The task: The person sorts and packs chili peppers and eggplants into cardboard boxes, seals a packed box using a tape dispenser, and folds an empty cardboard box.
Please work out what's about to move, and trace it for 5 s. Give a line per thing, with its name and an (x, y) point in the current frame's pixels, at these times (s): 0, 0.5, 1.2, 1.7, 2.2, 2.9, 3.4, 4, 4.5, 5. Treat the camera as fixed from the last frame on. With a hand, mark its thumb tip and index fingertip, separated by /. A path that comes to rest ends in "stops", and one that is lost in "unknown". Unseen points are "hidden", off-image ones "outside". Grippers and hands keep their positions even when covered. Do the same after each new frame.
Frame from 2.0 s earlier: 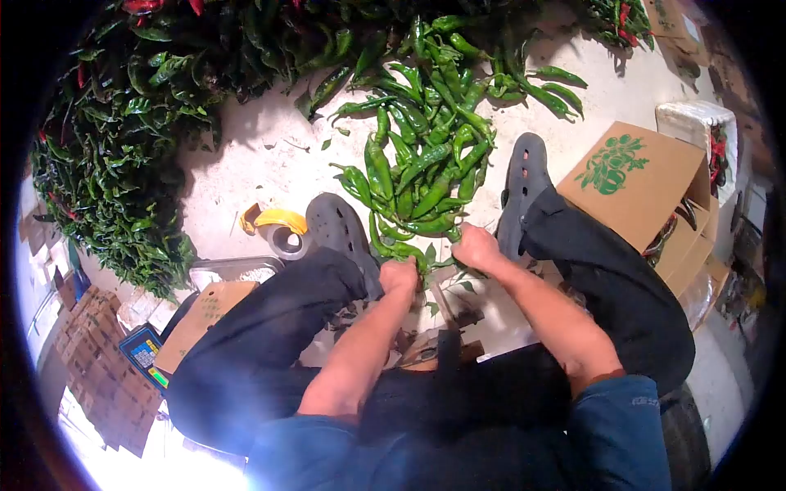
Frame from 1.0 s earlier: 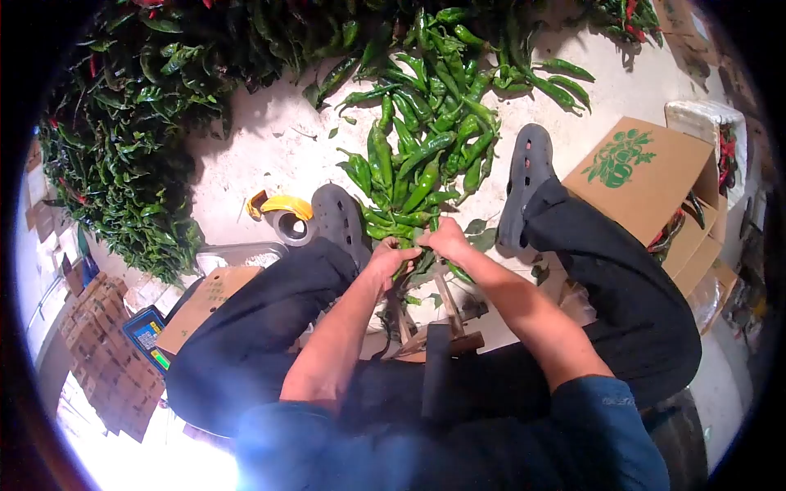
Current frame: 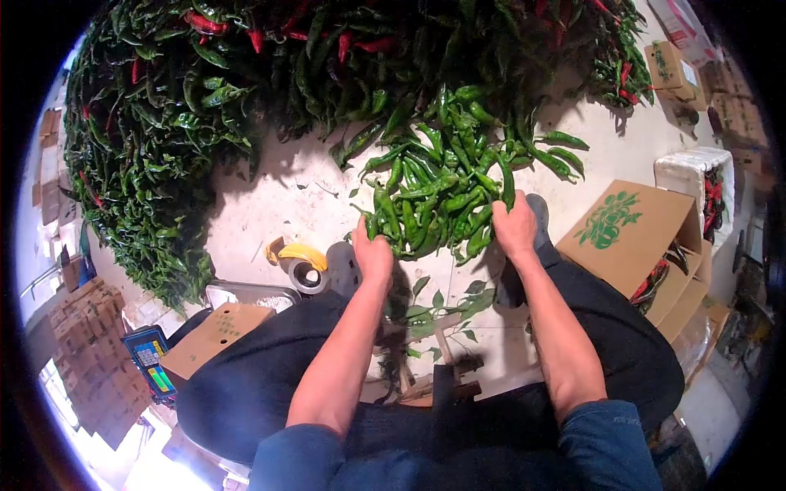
large bunch of green chili peppers: (435, 211) (443, 196) (464, 198) (481, 187) hidden (197, 451) (215, 421) (214, 420) (201, 424) hidden
left hand: (376, 236)/(364, 218) (418, 180)/(396, 176) (439, 186)/(428, 183) (422, 205)/(387, 184) unknown
right hand: (498, 203)/(507, 193) (462, 192)/(481, 168) (463, 192)/(475, 193) (474, 197)/(485, 193) unknown

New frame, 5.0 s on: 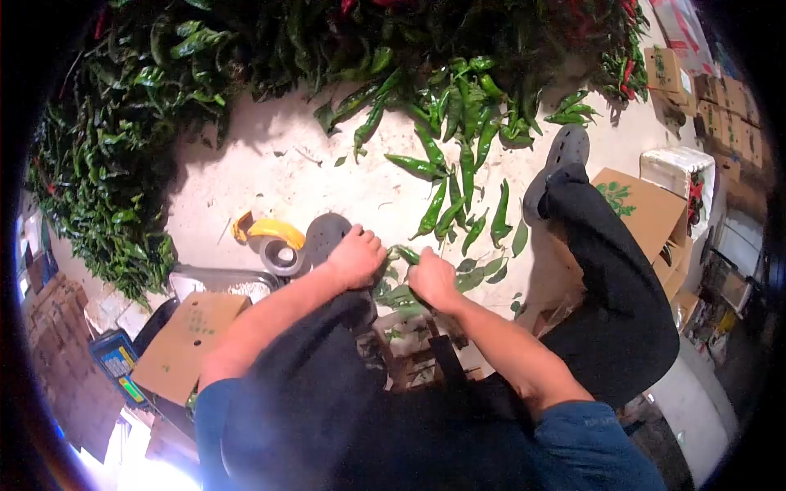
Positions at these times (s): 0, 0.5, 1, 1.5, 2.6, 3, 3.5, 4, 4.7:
bunch of green chili peppers: (405, 255) (494, 220) (484, 226) (446, 254) (467, 179) (525, 130) (500, 126) (477, 111) (473, 133)
left hand: (369, 267)/(374, 253) (389, 251)/(382, 231) (446, 231)/(441, 210) (407, 185)/(419, 171) (397, 180)/(408, 147) (407, 182)/(415, 164) (407, 164)/(417, 145) (453, 98)/(440, 88) (472, 147)/(459, 131)
right hand: (416, 267)/(426, 263) (481, 228)/(510, 226) (483, 233)/(501, 234) (462, 258)/(467, 248) (465, 204)/(475, 183) (518, 152)/(527, 142) (490, 146)/(519, 125) (492, 123)/(497, 116) (475, 153)/(480, 138)

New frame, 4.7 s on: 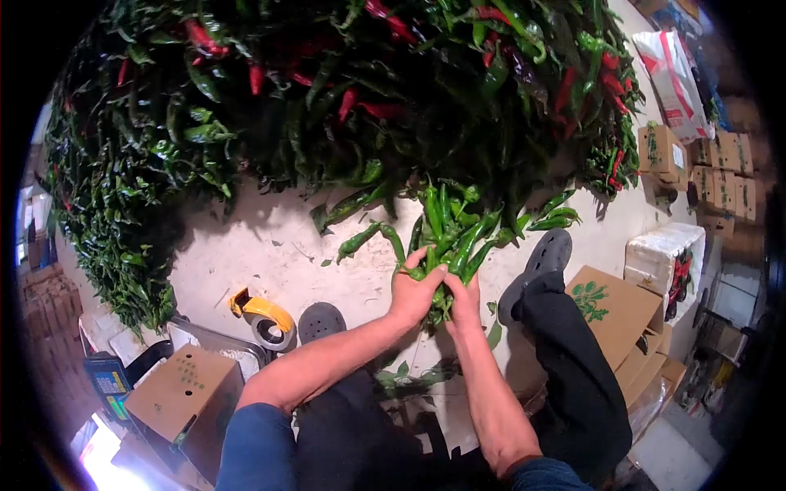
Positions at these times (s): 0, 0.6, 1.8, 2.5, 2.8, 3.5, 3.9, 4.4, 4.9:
bunch of green chili peppers: (447, 252) (466, 263) (145, 460) outside outside outside outside outside (222, 435)
left hand: (443, 267)/(435, 248) (451, 258)/(437, 206) (173, 489)/(162, 474) (170, 490)/(155, 476) outside/(154, 482) (149, 472)/(145, 453) outside/(181, 451) (174, 481)/(184, 427) (201, 436)/(204, 399)
right hand: (446, 272)/(455, 254) (472, 257)/(484, 206) (151, 465)/(146, 457) outside/(133, 487) outside outside outside outside unknown

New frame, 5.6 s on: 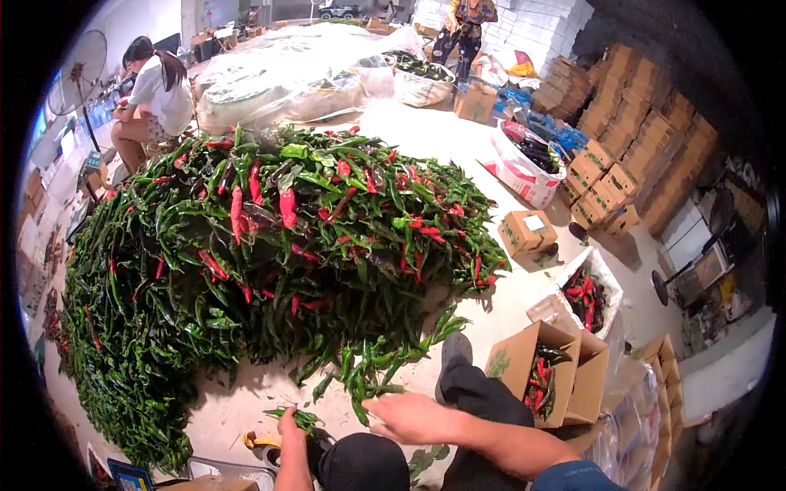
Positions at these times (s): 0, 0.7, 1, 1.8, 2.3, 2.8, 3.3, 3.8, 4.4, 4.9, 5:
bunch of green chili peppers: (296, 420) (287, 387) hidden hidden hidden hidden hidden hidden hidden hidden hidden
left hand: (293, 405)/(294, 407) (283, 362)/(283, 359) (385, 363)/(379, 334) (413, 443)/(412, 408) (412, 421)/(409, 395) (403, 411)/(399, 391) (416, 424)/(407, 399) (416, 433)/(405, 410) (420, 433)/(413, 406) stops
right hand: (375, 428)/(375, 409) (381, 413)/(384, 396) (391, 400)/(394, 382) (516, 292)/(508, 269) (412, 391)/(405, 378) (401, 396)/(395, 381) (401, 393)/(394, 379) (401, 399)/(391, 383) (402, 399)/(394, 382) (408, 397)/(400, 380) (410, 396)/(401, 380)

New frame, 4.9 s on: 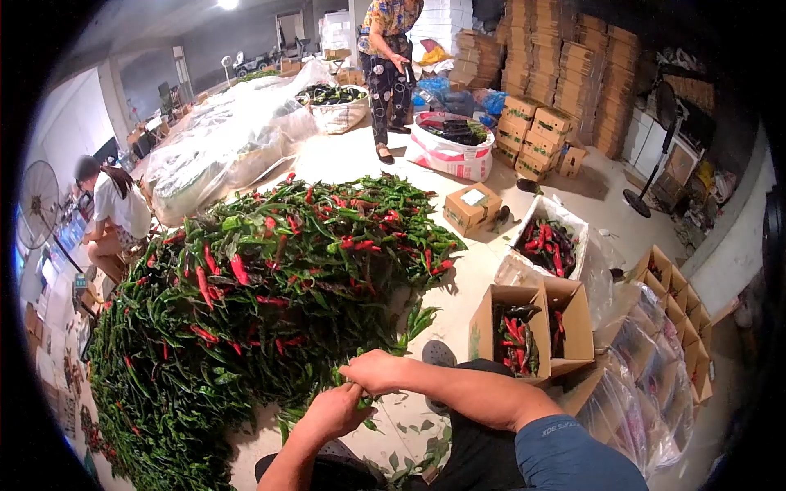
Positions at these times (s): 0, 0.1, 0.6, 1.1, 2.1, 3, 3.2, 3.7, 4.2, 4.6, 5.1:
dark purple eggplant: (408, 72) (408, 72) hidden hidden hidden (356, 166) (312, 265) (302, 349) (316, 346) (327, 348) (319, 345)
left hand: (373, 412)/(364, 391) (374, 412)/(364, 390) (384, 411)/(371, 388) (385, 410)/(380, 379) (376, 412)/(373, 380) (299, 322)/(291, 305) (319, 343)/(308, 311) (359, 387)/(350, 359) (366, 383)/(354, 363) stops
right hand: (365, 387)/(355, 375) (366, 386)/(355, 375) (376, 379)/(365, 369) (380, 378)/(368, 367) (402, 244)/(399, 244) (378, 175)/(382, 172) (375, 272)/(370, 260) (366, 330)/(355, 328) (360, 339)/(356, 331) (366, 338)/(367, 337) (361, 320)/(361, 331)

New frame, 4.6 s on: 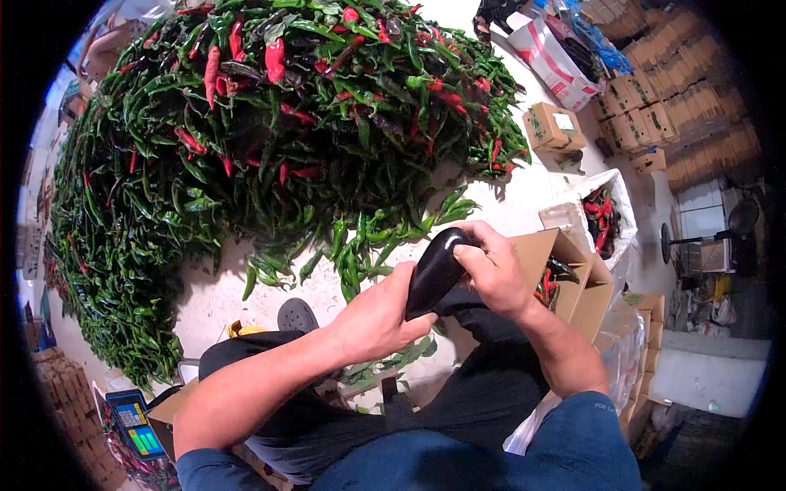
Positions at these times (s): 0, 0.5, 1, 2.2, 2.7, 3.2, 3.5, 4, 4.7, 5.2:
dark purple eggplant: (436, 273) (433, 266) (365, 218) outside outside outside outside outside stops
red chili pepper: (382, 32) (382, 32) (382, 32) (382, 32) (382, 32) (382, 32) (382, 32) (382, 32) (401, 27) outside
left hand: (431, 319)/(413, 271) (431, 314)/(415, 262) (397, 210)/(373, 197) (394, 323)/(422, 286) (391, 318)/(415, 285) (393, 328)/(415, 293) (400, 321)/(415, 294) (400, 328)/(422, 291) (390, 332)/(406, 306) (385, 320)/(407, 283)
right hand: (457, 247)/(450, 239) (465, 218)/(450, 229) (381, 299)/(378, 269) (630, 11)/(626, 21) outside outside outside (391, 26)/(401, 25) (386, 27)/(392, 30) (365, 15)/(375, 15)

